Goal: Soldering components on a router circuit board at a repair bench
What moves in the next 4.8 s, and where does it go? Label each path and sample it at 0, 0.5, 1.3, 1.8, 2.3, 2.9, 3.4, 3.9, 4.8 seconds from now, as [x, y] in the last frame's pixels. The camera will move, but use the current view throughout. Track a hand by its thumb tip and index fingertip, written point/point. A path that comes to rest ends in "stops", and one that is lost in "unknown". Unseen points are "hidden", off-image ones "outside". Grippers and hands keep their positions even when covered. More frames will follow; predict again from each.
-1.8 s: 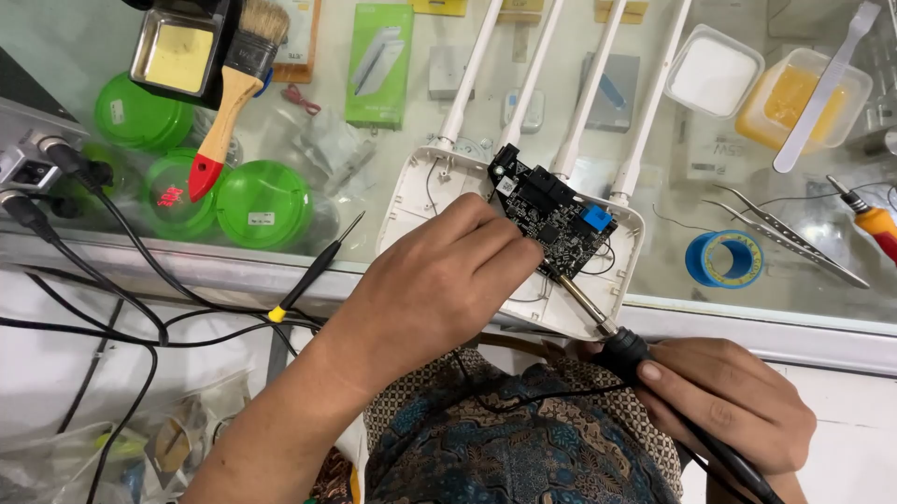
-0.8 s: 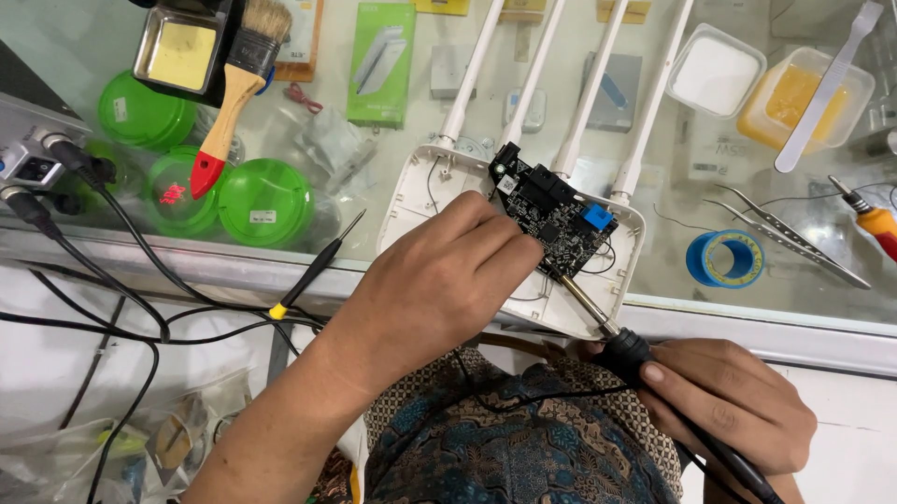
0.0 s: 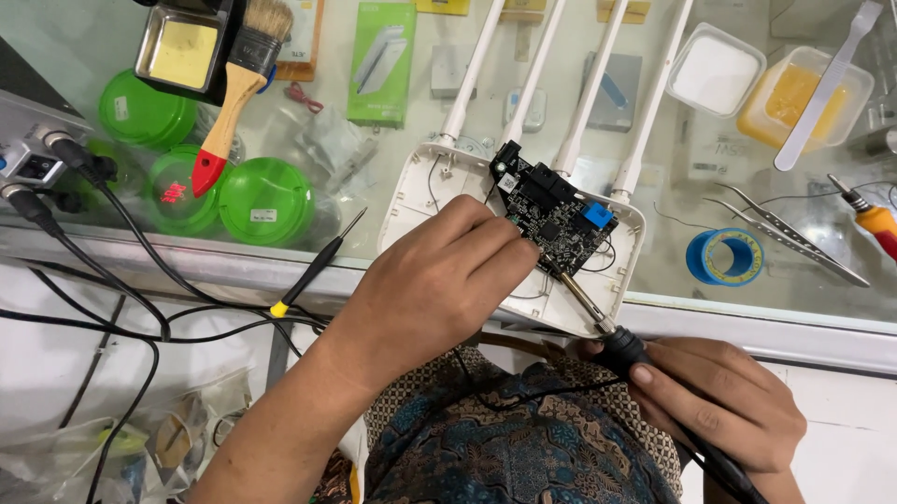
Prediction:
black soldering iron: [655, 385] [659, 386] [691, 391] [745, 344] [777, 341] [803, 337] [792, 336] [783, 331] [770, 322]
flat silver tweezers: [827, 85] [827, 85] [827, 85] [827, 85] [827, 85] outside outside outside [885, 84]
clear tub of yellow flux: [806, 101] [806, 101] [806, 101] [806, 101] [806, 101] [806, 101] [806, 101] [806, 101] [762, 191]
left hand: [513, 238]/[514, 262] [511, 245]/[517, 259] [346, 346]/[352, 317] [410, 408]/[412, 382] outside [870, 82]/[870, 117] outside outside outside/[873, 54]
right hand: [634, 388]/[633, 370] [638, 390]/[644, 372] [666, 397]/[676, 373] [704, 343]/[719, 309] [735, 347]/[725, 309] [774, 338]/[749, 311] [763, 336]/[743, 302] [747, 331]/[732, 296] [731, 316]/[719, 282]

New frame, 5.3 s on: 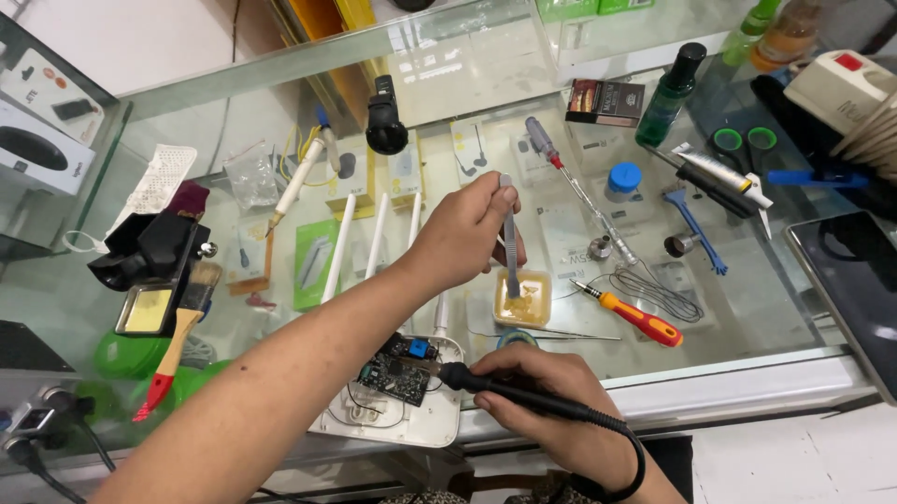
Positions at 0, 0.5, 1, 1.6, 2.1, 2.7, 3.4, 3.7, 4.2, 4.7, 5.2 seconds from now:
black soldering iron: [507, 392] [511, 398] [518, 388] [512, 391] [513, 390] [514, 390] [515, 389] [514, 389] [514, 389] [521, 396] [522, 408]
flat silver tweezers: [509, 235] [458, 232] [327, 363] [334, 363] [334, 364] [335, 377] [339, 382] [331, 388] [343, 384] stops
left hand: [511, 191]/[510, 217] [447, 186]/[460, 209] [292, 338]/[307, 354] [305, 340]/[320, 353] [306, 345]/[318, 352] [318, 360]/[326, 359] [337, 372]/[340, 366] [324, 376]/[330, 372] [343, 378]/[346, 369] [335, 383]/[339, 374] [328, 379]/[334, 371]
right hand: [480, 397]/[474, 376] [484, 402]/[478, 382] [499, 392]/[498, 368] [497, 395]/[497, 368] [498, 392]/[497, 368] [498, 395]/[498, 370] [500, 395]/[500, 367] [500, 394]/[500, 368] [500, 393]/[500, 369] [508, 399]/[508, 372] [511, 411]/[506, 390]

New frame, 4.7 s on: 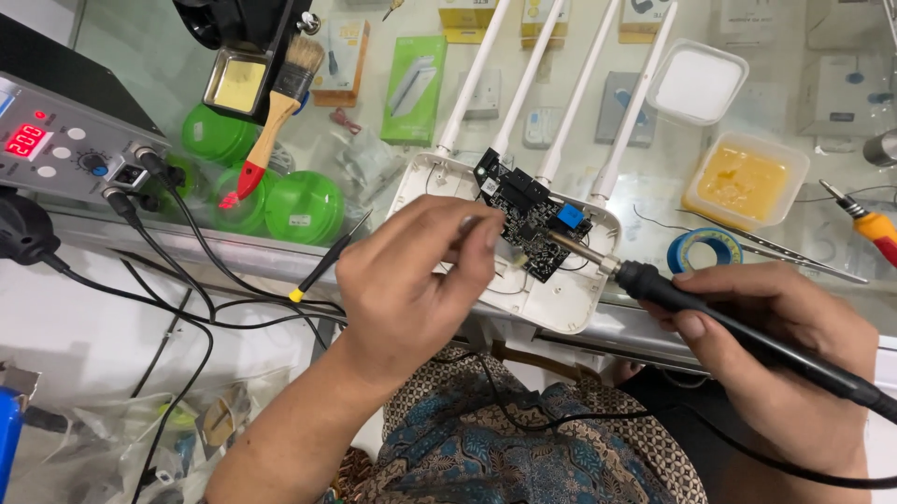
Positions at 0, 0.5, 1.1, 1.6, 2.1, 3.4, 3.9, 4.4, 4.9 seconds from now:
black soldering iron: [704, 315] [704, 331] [701, 329] [701, 331] [699, 329] [724, 349] [711, 339] [697, 337] [690, 331]
flat silver tweezers: [495, 239] [495, 235] [490, 236] [497, 233] [489, 232] [744, 97] [740, 129] [729, 111] [729, 111]
left hand: [499, 229]/[497, 219] [498, 221]/[496, 212] [486, 214]/[488, 209] [494, 211]/[495, 208] [485, 208]/[486, 211] [765, 16]/[760, 9] [756, 51]/[751, 18] [442, 236]/[463, 234] [464, 252]/[462, 257]
right hand: [682, 313]/[692, 281] [687, 329]/[682, 302] [676, 319]/[677, 300] [681, 326]/[682, 302] [676, 322]/[679, 301] [686, 343]/[672, 327] [675, 337]/[669, 317] [684, 333]/[674, 308] [684, 334]/[682, 305]

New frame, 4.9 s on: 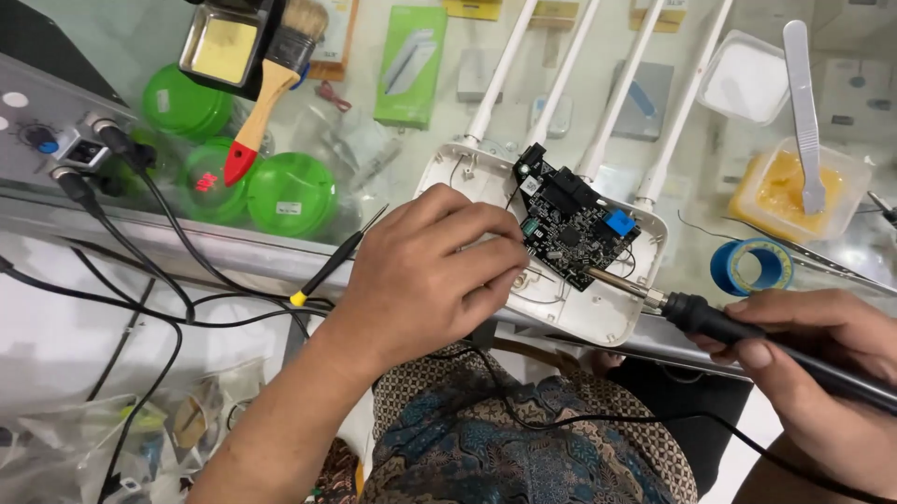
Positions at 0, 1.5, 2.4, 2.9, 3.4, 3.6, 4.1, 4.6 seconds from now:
black soldering iron: [750, 343] [746, 356] [696, 406] [690, 400] stops
right hand: [746, 346]/[740, 314] [739, 367]/[737, 329] [660, 404]/[687, 388] [660, 402]/[680, 384] [659, 401]/[685, 385] [660, 400]/[682, 382] [663, 409]/[685, 386] [659, 402]/[683, 386]

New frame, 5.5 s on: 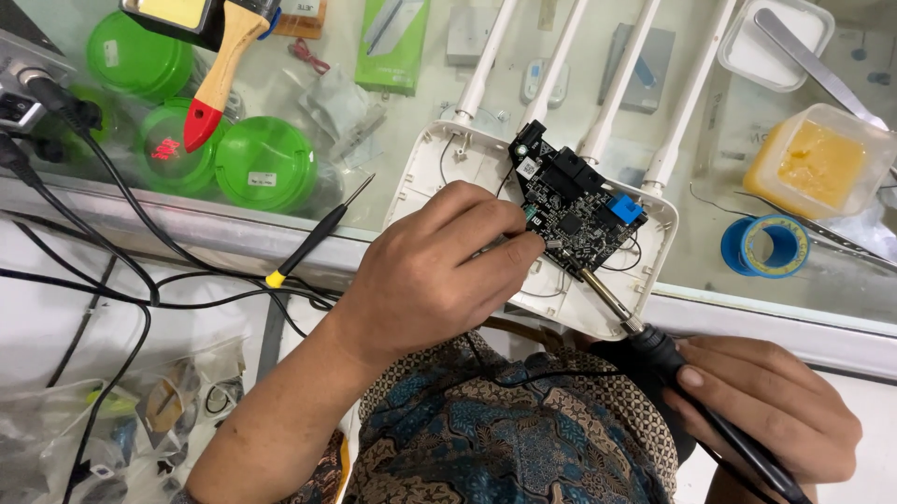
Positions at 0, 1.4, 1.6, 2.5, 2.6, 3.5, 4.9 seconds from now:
black soldering iron: [690, 388] [709, 391] [623, 410] [423, 469] [340, 441] [416, 334] [402, 315]
left hand: [529, 236]/[531, 246] [536, 253]/[538, 231] [559, 436]/[597, 472] outside/[447, 484] [360, 495]/[382, 449] [410, 334]/[427, 319] [392, 307]/[409, 306]
right hand: [659, 387]/[683, 376] [694, 410]/[731, 386] [622, 442]/[653, 428] outside outside/[616, 503] [566, 349]/[683, 217] [560, 341]/[661, 250]

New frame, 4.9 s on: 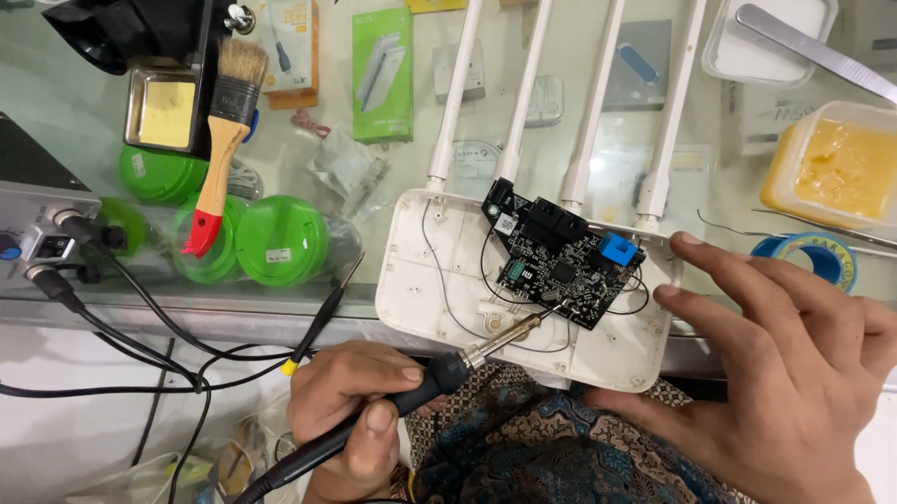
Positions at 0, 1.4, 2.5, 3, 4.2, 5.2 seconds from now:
black soldering iron: [402, 400] [369, 323] [396, 378] [392, 370] [398, 367] [392, 363]
left hand: [386, 401]/[412, 384] [365, 317]/[400, 293] [399, 372]/[416, 342] [393, 365]/[416, 334] [398, 360]/[421, 331] [392, 359]/[413, 329]

